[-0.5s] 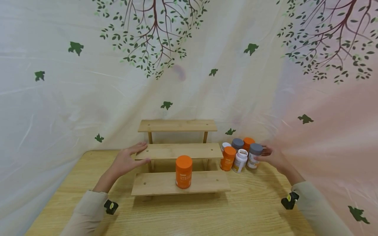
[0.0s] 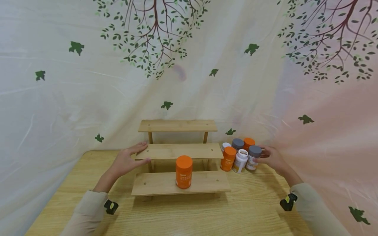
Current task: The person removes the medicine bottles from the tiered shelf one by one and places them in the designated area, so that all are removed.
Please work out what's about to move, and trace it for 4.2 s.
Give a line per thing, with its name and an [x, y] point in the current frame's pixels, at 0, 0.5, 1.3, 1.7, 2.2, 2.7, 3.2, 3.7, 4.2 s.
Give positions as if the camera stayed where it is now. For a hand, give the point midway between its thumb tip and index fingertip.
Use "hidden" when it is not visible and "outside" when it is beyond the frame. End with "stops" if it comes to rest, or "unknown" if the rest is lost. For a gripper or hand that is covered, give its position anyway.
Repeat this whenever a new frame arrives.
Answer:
right hand: [253, 153] [253, 155] [254, 155] [255, 152] [259, 144] [250, 136] [227, 140] [206, 149] [194, 157]

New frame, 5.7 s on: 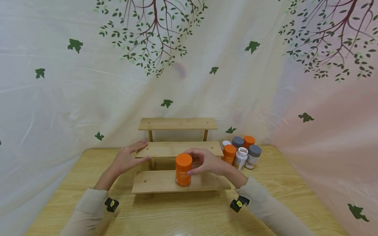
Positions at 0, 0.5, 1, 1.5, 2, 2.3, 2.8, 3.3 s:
large orange bottle: [184, 170] [183, 169] [189, 166] [203, 161] [220, 156] [226, 155] [238, 156] [238, 164]
right hand: [184, 165] [184, 164] [189, 160] [203, 155] [220, 151] [227, 151] [239, 152] [240, 161]

